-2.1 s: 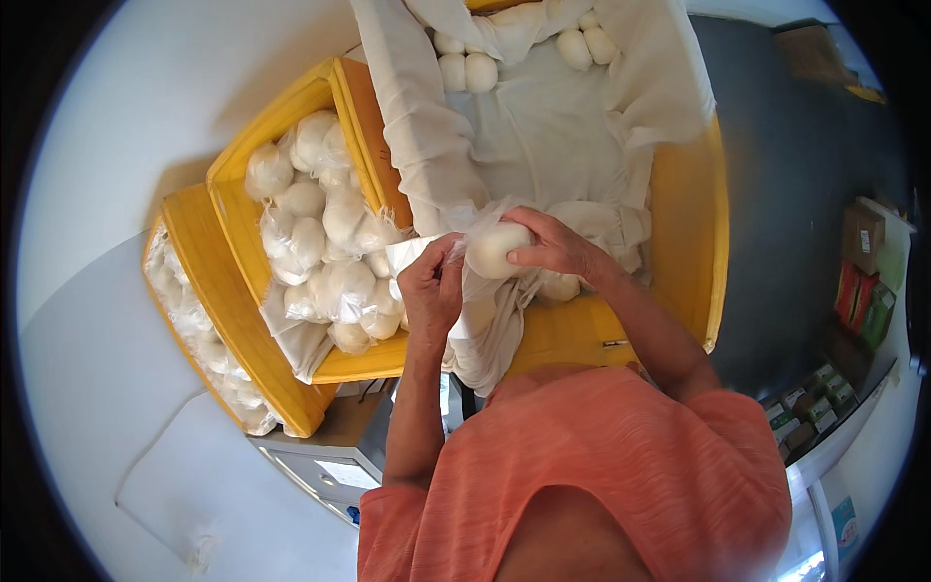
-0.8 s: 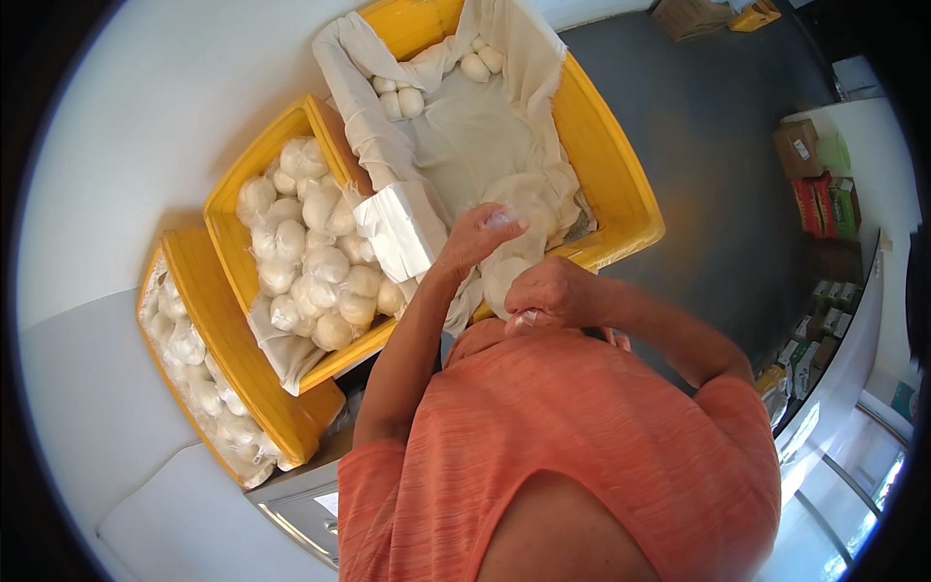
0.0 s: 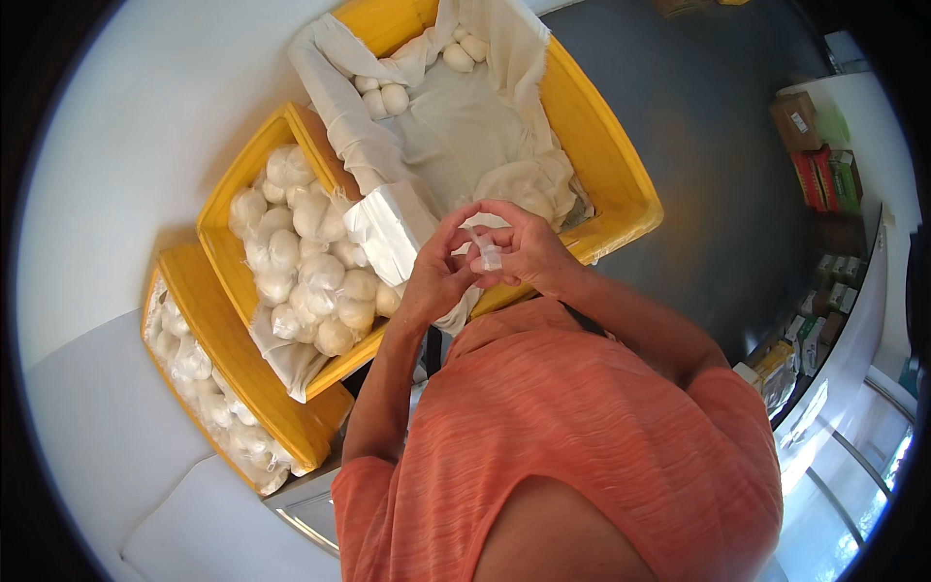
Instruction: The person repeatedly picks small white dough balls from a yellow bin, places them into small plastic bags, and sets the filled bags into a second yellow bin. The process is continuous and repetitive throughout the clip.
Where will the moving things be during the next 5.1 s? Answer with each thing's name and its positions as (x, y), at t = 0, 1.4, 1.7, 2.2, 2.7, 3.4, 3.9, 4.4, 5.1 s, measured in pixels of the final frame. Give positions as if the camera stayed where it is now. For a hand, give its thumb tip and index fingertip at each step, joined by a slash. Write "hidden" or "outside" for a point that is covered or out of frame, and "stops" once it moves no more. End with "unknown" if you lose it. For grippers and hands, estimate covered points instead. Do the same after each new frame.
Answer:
clear plastic bag: (487, 250) (445, 140) stops
clear plastic bag: hidden hidden hidden hidden hidden (404, 216) (389, 225) (350, 261) (278, 377)
left hand: (485, 266)/(480, 212) (406, 314)/(408, 300) (395, 294)/(394, 283) (402, 273)/(403, 264) (402, 272)/(402, 264) (393, 265)/(396, 259) (389, 250)/(391, 243) (310, 297)/(309, 300) (253, 427)/(246, 412)
right hand: (481, 257)/(472, 215) (430, 207)/(433, 213) (444, 220)/(443, 236) (438, 238)/(438, 246) (439, 213)/(437, 227) (434, 207)/(422, 212) (408, 238)/(413, 233) (430, 195)/(429, 182) (289, 298)/(294, 334)

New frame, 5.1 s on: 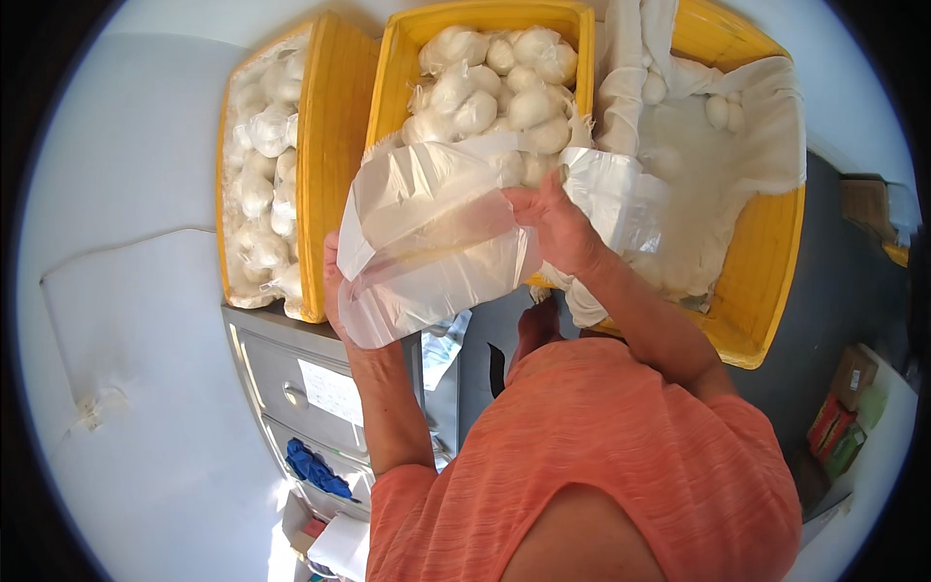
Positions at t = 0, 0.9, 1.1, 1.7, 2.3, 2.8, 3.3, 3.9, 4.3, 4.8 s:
white dough bun: (655, 89) (655, 89) (655, 89) (647, 91) (684, 112) (645, 170) (658, 226) (661, 277) (699, 279) (711, 294)
clear plastic bag: (433, 236) (627, 188) (637, 171) (608, 220) (604, 190) (620, 177) (632, 216) (644, 253) (695, 288) (709, 294)
left hand: (345, 262)/(346, 237) (598, 180)/(592, 172) (672, 174)/(676, 139) (614, 177)/(609, 160) (603, 120)/(596, 112) (630, 159)/(631, 153) (612, 172)/(607, 195) (664, 254)/(667, 258) (655, 314)/(659, 304) (589, 258)/(590, 252)
right hand: (534, 178)/(481, 206) (727, 160)/(732, 171) (710, 164)/(719, 170) (632, 105)/(644, 83) (694, 120)/(697, 94) (669, 196)/(673, 158) (711, 234)/(717, 232) (724, 288)/(720, 247) (744, 303)/(749, 294) (623, 221)/(623, 214)

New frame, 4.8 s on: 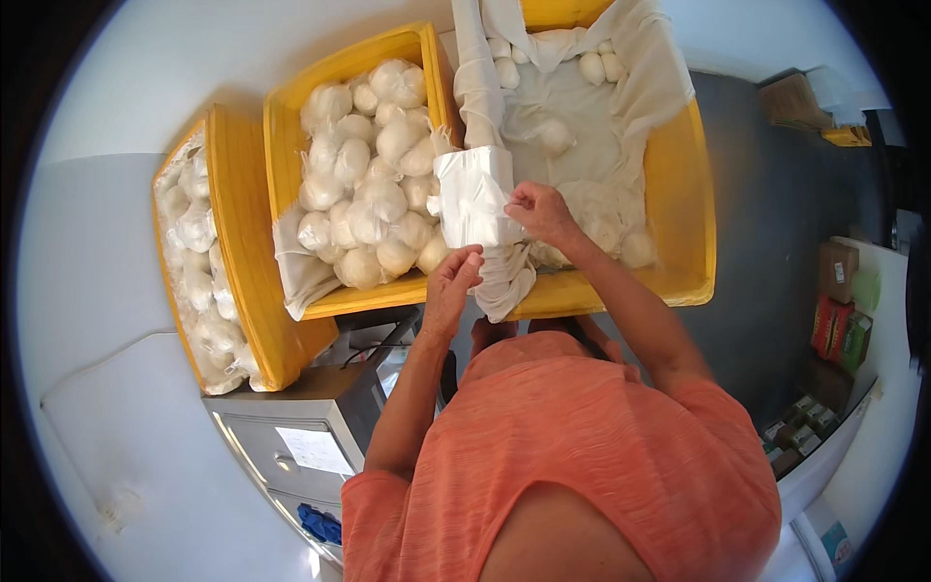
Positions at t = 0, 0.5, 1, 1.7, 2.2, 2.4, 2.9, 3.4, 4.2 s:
white dough bun: (506, 73) (506, 73) (506, 73) (506, 73) (506, 73) (506, 73) (502, 73) (540, 95) (634, 150)
clear plastic bag: (487, 196) (384, 232) (348, 280) (519, 155) (586, 119) (566, 120) (527, 161) (521, 162) (530, 212)
left hand: (476, 257)/(480, 251) (338, 242)/(344, 241) (285, 288)/(289, 277) (516, 177)/(503, 169) (516, 142)/(500, 123) (536, 130)/(532, 108) (495, 182)/(486, 180) (495, 172)/(491, 174) (489, 152)/(487, 167)
right hand: (507, 211)/(508, 204) (460, 216)/(452, 197) (400, 253)/(386, 252) (530, 180)/(546, 179) (603, 98)/(613, 104) (567, 120)/(580, 123) (494, 82)/(513, 74) (565, 124)/(559, 106) (652, 166)/(636, 130)

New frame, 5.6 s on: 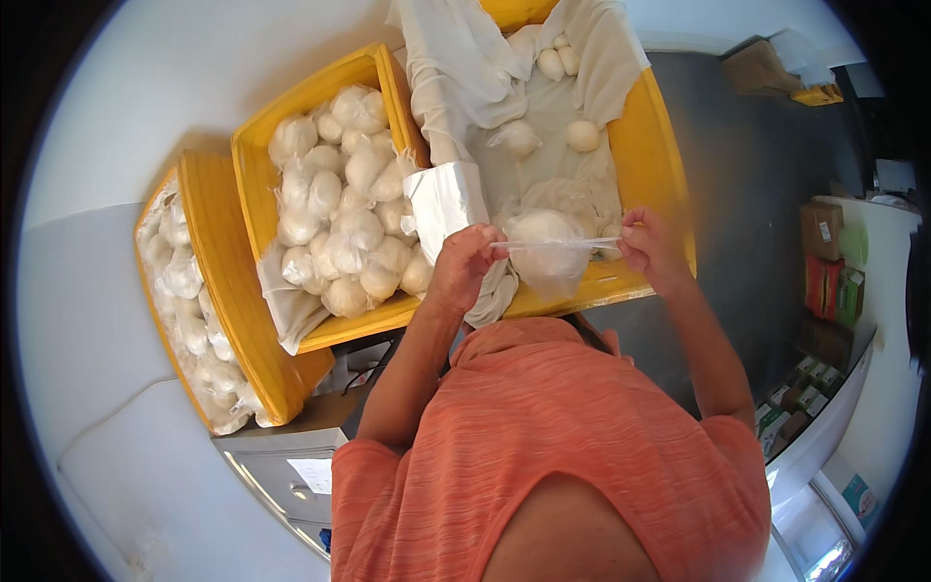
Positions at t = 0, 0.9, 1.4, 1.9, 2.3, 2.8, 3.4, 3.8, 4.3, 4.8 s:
clear plastic bag: hidden (464, 210) (453, 200) (442, 199) (412, 225) (285, 330) (363, 280) (504, 195) (539, 172) (520, 185)
left hand: (496, 237)/(495, 252) (458, 291)/(461, 283) (465, 257)/(453, 232) (450, 227)/(451, 225) (358, 238)/(360, 239) (236, 364)/(239, 359) (258, 355)/(253, 343) (504, 225)/(494, 222) (512, 184)/(496, 158) (470, 171)/(472, 162)
right hand: (621, 233)/(623, 223) (490, 211)/(499, 201) (478, 210)/(489, 205) (450, 230)/(462, 226) (501, 196)/(511, 185) (345, 274)/(342, 281) (412, 285)/(417, 279) (498, 238)/(516, 232) (563, 153)/(575, 156) (573, 157)/(569, 137)

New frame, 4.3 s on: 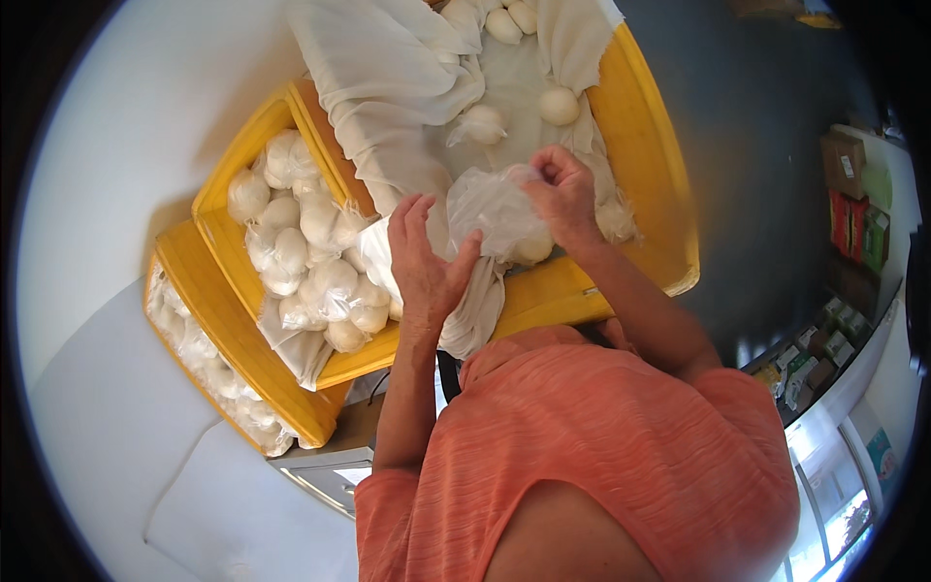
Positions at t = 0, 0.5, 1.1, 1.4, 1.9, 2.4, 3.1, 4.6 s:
white dough bun: (559, 106) (555, 103) (524, 179) (466, 225) (458, 306) (461, 409) (488, 250) hidden
clear plastic bag: (492, 211) (475, 223) (451, 194) (464, 231) (464, 304) (448, 395) (493, 261) hidden
white cloth liner: (512, 102) (512, 102) (512, 102) (512, 102) (512, 102) (512, 102) (512, 102) (504, 65)
left hand: (461, 235)/(436, 210) (416, 220)/(414, 211) (407, 199)/(399, 198) (416, 222)/(415, 238) (375, 317)/(384, 292) (410, 397)/(392, 351) (436, 287)/(436, 273) (438, 79)/(435, 39)
right hand: (519, 178)/(534, 179) (551, 135)/(542, 112) (577, 186)/(507, 137) (533, 249)/(538, 230) (562, 279)/(561, 281) (438, 400)/(429, 330) (565, 255)/(567, 249) outside

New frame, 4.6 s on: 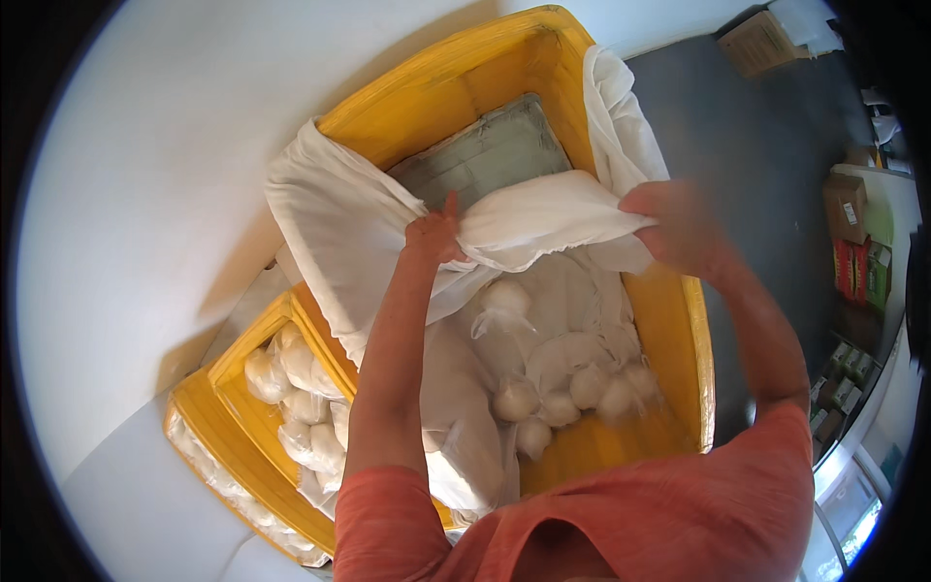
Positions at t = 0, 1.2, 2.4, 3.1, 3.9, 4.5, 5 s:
white cloth liner: (531, 233) (533, 345) stops
clear plastic bag: hidden hidden (429, 506) (364, 581) (535, 495) (508, 466) (512, 481)
white dough bun: hidden (452, 311) (452, 311) (452, 311) (452, 311) (452, 311) (463, 276)
left hand: (459, 255)/(452, 197) (380, 470)/(362, 453) (443, 506)/(425, 498) outside (487, 505)/(464, 496) (476, 491)/(468, 487) (468, 491)/(465, 487)
right hand: (640, 223)/(634, 217) outside (447, 525)/(437, 508) (408, 574)/(400, 565) (578, 477)/(591, 472) (482, 339)/(481, 330) (466, 290)/(472, 254)

